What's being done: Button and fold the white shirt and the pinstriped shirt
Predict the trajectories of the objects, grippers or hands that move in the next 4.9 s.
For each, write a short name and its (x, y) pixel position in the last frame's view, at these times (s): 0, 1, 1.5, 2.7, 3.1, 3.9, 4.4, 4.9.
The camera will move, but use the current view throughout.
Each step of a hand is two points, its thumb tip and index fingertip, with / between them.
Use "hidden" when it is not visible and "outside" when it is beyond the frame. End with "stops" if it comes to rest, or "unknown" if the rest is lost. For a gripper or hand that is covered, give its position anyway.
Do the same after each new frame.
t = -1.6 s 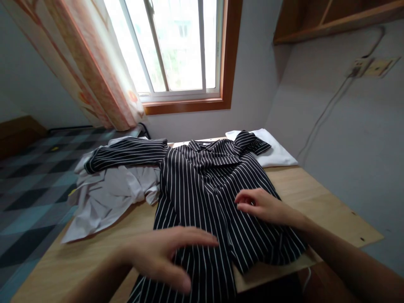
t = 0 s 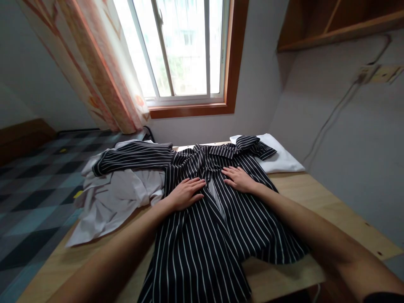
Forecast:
left hand: (204, 195)/(209, 185) (212, 182)/(213, 180) (217, 178)/(216, 179) (216, 181)/(218, 182) stops
right hand: (224, 180)/(222, 173) (221, 177)/(220, 179) (221, 179)/(220, 179) (217, 181)/(218, 179) (220, 179)/(218, 181) (221, 177)/(218, 179) (220, 177)/(219, 178) (220, 175)/(221, 178)

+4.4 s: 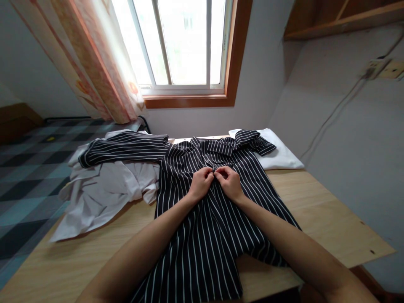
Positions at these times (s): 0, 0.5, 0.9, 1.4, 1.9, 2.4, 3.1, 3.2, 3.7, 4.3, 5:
black pinstriped shirt: (213, 194) (214, 193) (215, 192) (214, 186) (217, 184) (216, 181) (216, 192) (216, 190) (214, 180) (213, 185) (210, 186)
left hand: (212, 173)/(214, 177) (214, 174)/(217, 176) (208, 171)/(209, 167) (205, 172)/(202, 161) (223, 228)/(226, 198) (199, 213)/(212, 210) (213, 210)/(216, 191) (208, 205)/(211, 185) (198, 180)/(199, 169) (205, 195)/(201, 197) (207, 180)/(205, 181)
right hand: (216, 172)/(216, 174) (216, 171)/(218, 174) (226, 167)/(225, 164) (225, 170)/(222, 163) (234, 249)/(222, 217) (263, 204)/(258, 211) (221, 196)/(217, 181) (220, 190)/(218, 176) (220, 170)/(221, 162) (221, 192)/(220, 190) (220, 188)/(220, 189)

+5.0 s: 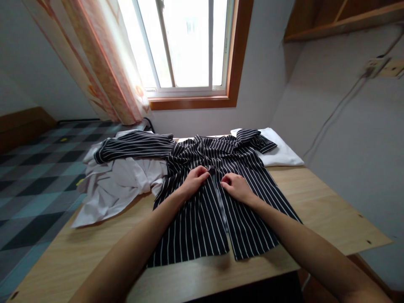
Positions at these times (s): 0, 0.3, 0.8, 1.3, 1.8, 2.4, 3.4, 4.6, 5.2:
black pinstriped shirt: (213, 181) (213, 184) (211, 184) (216, 184) (216, 184) (216, 183) (221, 185) stops
left hand: (210, 174)/(208, 176) (210, 174)/(205, 175) (205, 175)/(206, 170) (217, 185)/(219, 184) (214, 179)/(214, 180) (214, 178)/(214, 179) (222, 183)/(222, 186) (222, 181)/(220, 185) (219, 182)/(220, 179)
right hand: (223, 183)/(222, 184) (216, 182)/(213, 180) (211, 183)/(217, 178) (220, 188)/(220, 184) (220, 187)/(221, 186) (223, 185)/(224, 189) (225, 184)/(224, 181) (224, 184)/(223, 184) (224, 182)/(230, 178)

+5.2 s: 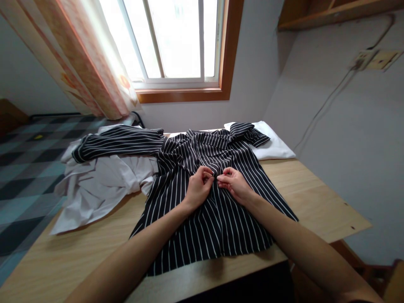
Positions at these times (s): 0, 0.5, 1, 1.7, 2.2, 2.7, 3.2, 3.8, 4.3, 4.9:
left hand: (212, 179)/(213, 175) (219, 224)/(214, 214) (210, 217)/(206, 222) (227, 236)/(227, 228) (221, 224)/(218, 226) (229, 228)/(218, 223) (227, 223)/(222, 221) (223, 231)/(220, 227) (225, 207)/(222, 208) (222, 192)/(221, 188)
right hand: (217, 178)/(223, 174) (219, 214)/(222, 211) (230, 200)/(233, 207) (224, 210)/(218, 208) (232, 202)/(228, 207) (234, 209)/(240, 212) (242, 210)/(252, 219) (243, 230)/(235, 211) (234, 205)/(237, 190) (233, 190)/(232, 177)

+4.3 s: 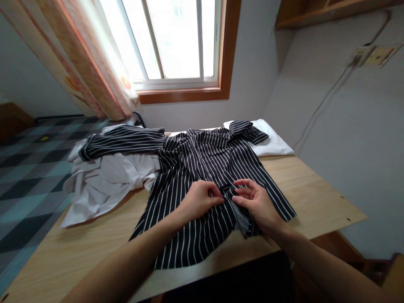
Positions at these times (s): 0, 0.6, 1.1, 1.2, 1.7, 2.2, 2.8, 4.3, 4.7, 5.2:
left hand: (224, 200)/(221, 201) (220, 186)/(220, 182) (221, 186)/(219, 184) (221, 185)/(220, 185) (220, 183)/(217, 185) (219, 182)/(217, 185) (219, 183)/(217, 184) (217, 179)/(220, 181) (220, 179)/(220, 180) (198, 225)/(203, 222)
right hand: (232, 198)/(235, 184) (231, 183)/(230, 172) (225, 183)/(226, 177) (226, 184)/(225, 178) (230, 175)/(228, 173) (226, 181)/(225, 173) (223, 181)/(224, 175) (221, 182)/(226, 178) (222, 181)/(232, 177) (250, 212)/(243, 214)

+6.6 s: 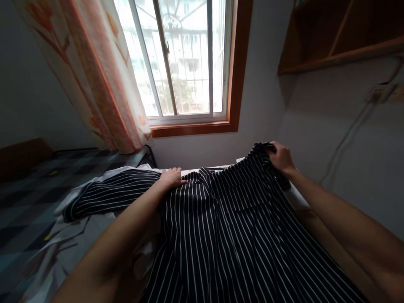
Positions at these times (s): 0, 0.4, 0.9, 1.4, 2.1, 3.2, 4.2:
black pinstriped shirt: (227, 231) (230, 229) (225, 228) (236, 234) (222, 243) (225, 243) (221, 237)
left hand: (186, 181)/(181, 174) (183, 171)/(183, 173) (186, 175)/(182, 169) outside/(271, 290) (94, 187)/(107, 188) unknown
right hand: (265, 150)/(263, 148) (272, 172)/(270, 171) (263, 170)/(272, 165) (311, 156)/(310, 150) (236, 219)/(228, 204) (237, 226)/(230, 214) (223, 218)/(220, 200)

